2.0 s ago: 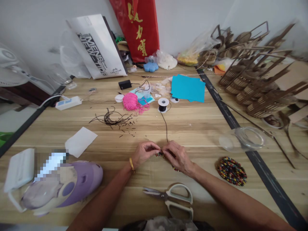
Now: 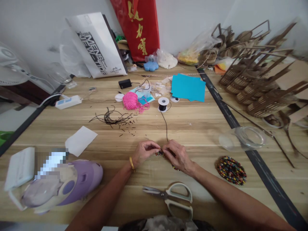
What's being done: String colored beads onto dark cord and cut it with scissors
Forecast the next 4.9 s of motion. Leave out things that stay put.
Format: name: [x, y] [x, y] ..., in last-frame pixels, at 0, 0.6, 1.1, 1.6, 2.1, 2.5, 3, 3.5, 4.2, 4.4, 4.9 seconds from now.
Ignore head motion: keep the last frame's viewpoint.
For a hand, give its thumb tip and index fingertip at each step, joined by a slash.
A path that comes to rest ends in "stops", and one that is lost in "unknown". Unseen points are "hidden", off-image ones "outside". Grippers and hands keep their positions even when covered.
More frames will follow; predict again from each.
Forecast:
right hand: [164, 151]/[162, 152] [164, 151]/[162, 153] [164, 151]/[163, 152] [164, 151]/[162, 153] [164, 151]/[162, 153] [163, 151]/[162, 153] [163, 152]/[162, 152] [163, 153]/[161, 153] [164, 154]/[168, 157] [163, 154]/[163, 151] [164, 150]/[162, 151]

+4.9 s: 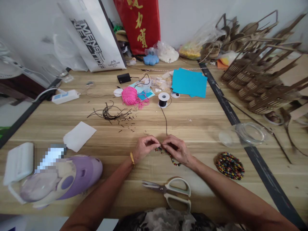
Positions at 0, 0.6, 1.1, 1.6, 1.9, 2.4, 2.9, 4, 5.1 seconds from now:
right hand: [164, 146]/[162, 147] [165, 144]/[164, 145] [165, 143]/[165, 145] [166, 142]/[165, 143] [166, 141]/[167, 142] [164, 146]/[163, 148] stops

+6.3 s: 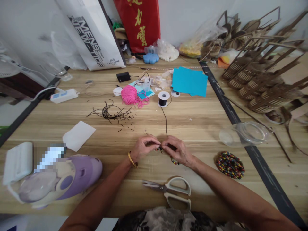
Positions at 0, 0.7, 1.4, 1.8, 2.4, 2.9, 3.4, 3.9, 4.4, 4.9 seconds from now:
left hand: [161, 147]/[160, 145] [163, 148]/[160, 147] [162, 146]/[158, 144] [162, 146]/[158, 143] [162, 146]/[161, 145] [161, 144]/[158, 148] [160, 143]/[156, 150] [159, 143]/[158, 146] [160, 144]/[158, 149] [159, 143]/[156, 151]

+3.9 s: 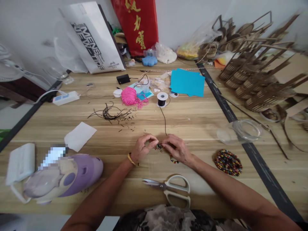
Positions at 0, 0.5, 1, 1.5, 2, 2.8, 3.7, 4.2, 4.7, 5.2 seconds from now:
dark cord strung with colored beads: [173, 161] [173, 161] [174, 162] [173, 161] [175, 160] [172, 160] [168, 160] stops
left hand: [158, 142]/[157, 144] [159, 142]/[157, 148] [158, 141]/[156, 150] [157, 140]/[157, 144] [160, 141]/[162, 141] [165, 153]/[161, 154] [158, 154]/[154, 155] [157, 152]/[154, 153] [156, 152]/[153, 152] [156, 150]/[153, 150]
right hand: [163, 145]/[162, 146] [163, 145]/[162, 146] [163, 145]/[162, 146] [164, 143]/[163, 144] [169, 138]/[170, 139] [174, 140]/[170, 143] [172, 142]/[172, 145] [172, 143]/[172, 145] [171, 142]/[173, 145] [171, 145]/[171, 149]

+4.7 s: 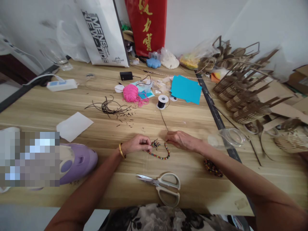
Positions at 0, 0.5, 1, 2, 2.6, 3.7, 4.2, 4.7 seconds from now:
dark cord strung with colored beads: [162, 158] [162, 158] [153, 155] [155, 154] [157, 177] [156, 189] [157, 190] [159, 182]
left hand: [153, 149]/[149, 149] [153, 147]/[150, 147] [158, 143]/[155, 145] [159, 154]/[156, 155] [160, 178]/[158, 178] [152, 197]/[151, 200] [152, 196]/[151, 197] [157, 185]/[156, 185]
right hand: [168, 141]/[168, 145] [168, 144]/[167, 148] [159, 144]/[158, 145] [158, 102]/[164, 92] [163, 99]/[166, 91] [165, 99]/[169, 94] [166, 103]/[165, 97] unknown

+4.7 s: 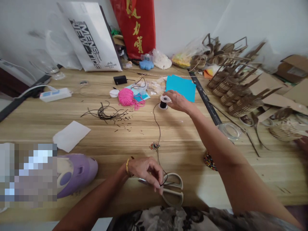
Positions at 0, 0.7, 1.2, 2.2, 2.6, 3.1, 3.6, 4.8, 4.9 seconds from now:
dark cord strung with colored beads: [161, 184] [157, 159] [156, 164] [154, 168] [154, 166] [155, 165] [161, 158] stops
left hand: [159, 188]/[158, 188] [155, 162]/[152, 162] [163, 161]/[159, 163] [160, 156]/[160, 158] [159, 154]/[159, 154] [159, 156]/[158, 158] [152, 153]/[152, 153] [143, 138]/[142, 142] [144, 138]/[142, 142]

